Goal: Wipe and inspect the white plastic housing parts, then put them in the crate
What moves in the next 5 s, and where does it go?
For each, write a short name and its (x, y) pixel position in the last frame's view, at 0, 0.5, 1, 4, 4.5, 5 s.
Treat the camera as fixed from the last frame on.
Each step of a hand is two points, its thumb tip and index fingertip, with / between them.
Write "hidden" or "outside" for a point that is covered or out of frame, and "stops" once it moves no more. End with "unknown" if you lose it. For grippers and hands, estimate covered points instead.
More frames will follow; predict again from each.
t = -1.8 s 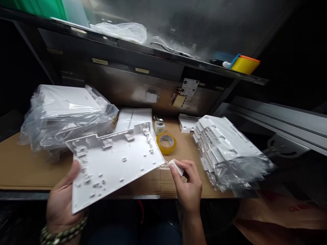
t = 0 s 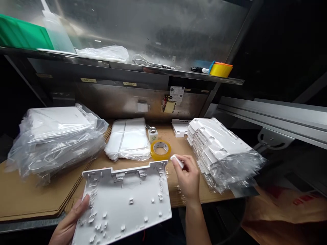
white plastic housing: hidden (133, 197) (130, 191) outside (148, 203) (182, 184)
small white wiping pad: (177, 161) (137, 169) (163, 141) (144, 158) hidden hidden
right hand: (175, 159)/(174, 156) (137, 168)/(135, 162) (161, 141)/(162, 139) unknown

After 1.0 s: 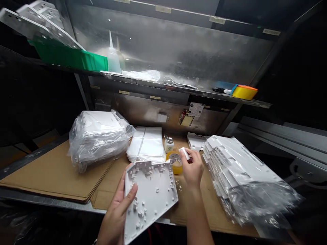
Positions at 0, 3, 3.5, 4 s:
white plastic housing: (150, 195) (98, 236) (163, 214) (195, 203)
small white wiping pad: (184, 154) (167, 167) hidden hidden
left hand: (139, 188)/(125, 170) outside/(82, 233) (153, 156)/(152, 152) (147, 145)/(146, 145)

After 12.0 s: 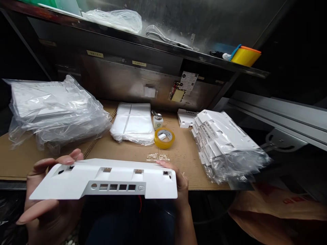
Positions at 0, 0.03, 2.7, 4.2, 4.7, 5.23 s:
white plastic housing: (108, 178) (109, 179) (111, 168) (122, 173) (127, 167) (128, 165)
small white wiping pad: (163, 137) (163, 137) (172, 153) (173, 159) (188, 159) (181, 160)
left hand: (29, 216)/(57, 162) (29, 216)/(57, 162) (73, 177)/(82, 160) (63, 183)/(82, 165) (109, 184)/(105, 167) (111, 181)/(118, 170)
right hand: (163, 175)/(162, 164) (164, 175)/(162, 164) (174, 151)/(177, 150) (176, 160)/(169, 156) (188, 160)/(185, 156) (183, 161)/(185, 157)

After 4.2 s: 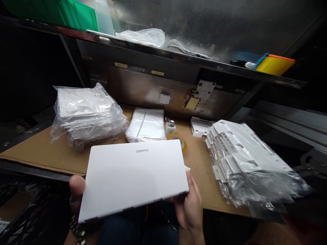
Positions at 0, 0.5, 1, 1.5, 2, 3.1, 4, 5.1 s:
white plastic housing: (135, 177) (140, 172) (141, 170) (124, 162) (119, 161) (131, 163) (137, 170) (138, 170)
small white wiping pad: (188, 170) (202, 172) (197, 172) (178, 124) (177, 124) (142, 171) (174, 152) (178, 152)
left hand: (85, 178)/(101, 163) (123, 186)/(121, 169) (125, 184)/(132, 174) (117, 173)/(117, 165) (112, 172)/(112, 164) (124, 179)/(132, 171) (130, 187)/(136, 179) (130, 186)/(136, 179)
right hand: (189, 172)/(182, 166) (202, 173)/(199, 168) (197, 174)/(199, 170) (173, 122)/(176, 121) (171, 122)/(176, 121) (140, 173)/(138, 167) (171, 153)/(168, 152) (177, 152)/(174, 151)

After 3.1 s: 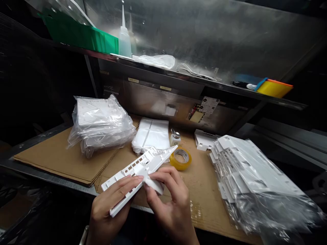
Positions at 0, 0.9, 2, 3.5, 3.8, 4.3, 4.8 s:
white plastic housing: (140, 174) (146, 181) (146, 181) (144, 165) (142, 166) (142, 166) (136, 167)
small white wiping pad: (153, 183) (183, 166) (186, 166) (164, 194) (139, 204) (132, 205) (194, 179)
left hand: (133, 190)/(142, 182) (138, 199)/(145, 192) (138, 198)/(145, 192) (130, 161)/(134, 155) (131, 160)/(125, 148) (130, 160)/(124, 148) (108, 156)/(126, 152)
right hand: (150, 185)/(149, 179) (179, 166)/(177, 166) (185, 166)/(182, 165) (162, 197)/(162, 191) (137, 208)/(131, 205) (135, 208)/(131, 202) (191, 180)/(191, 175)

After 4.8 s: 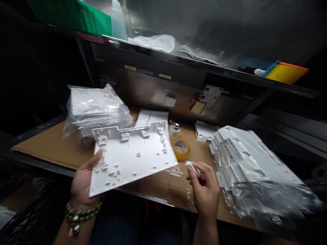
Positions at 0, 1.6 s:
small white wiping pad: (192, 168) (189, 155)
right hand: (188, 169)/(189, 165) (187, 155)/(184, 152)

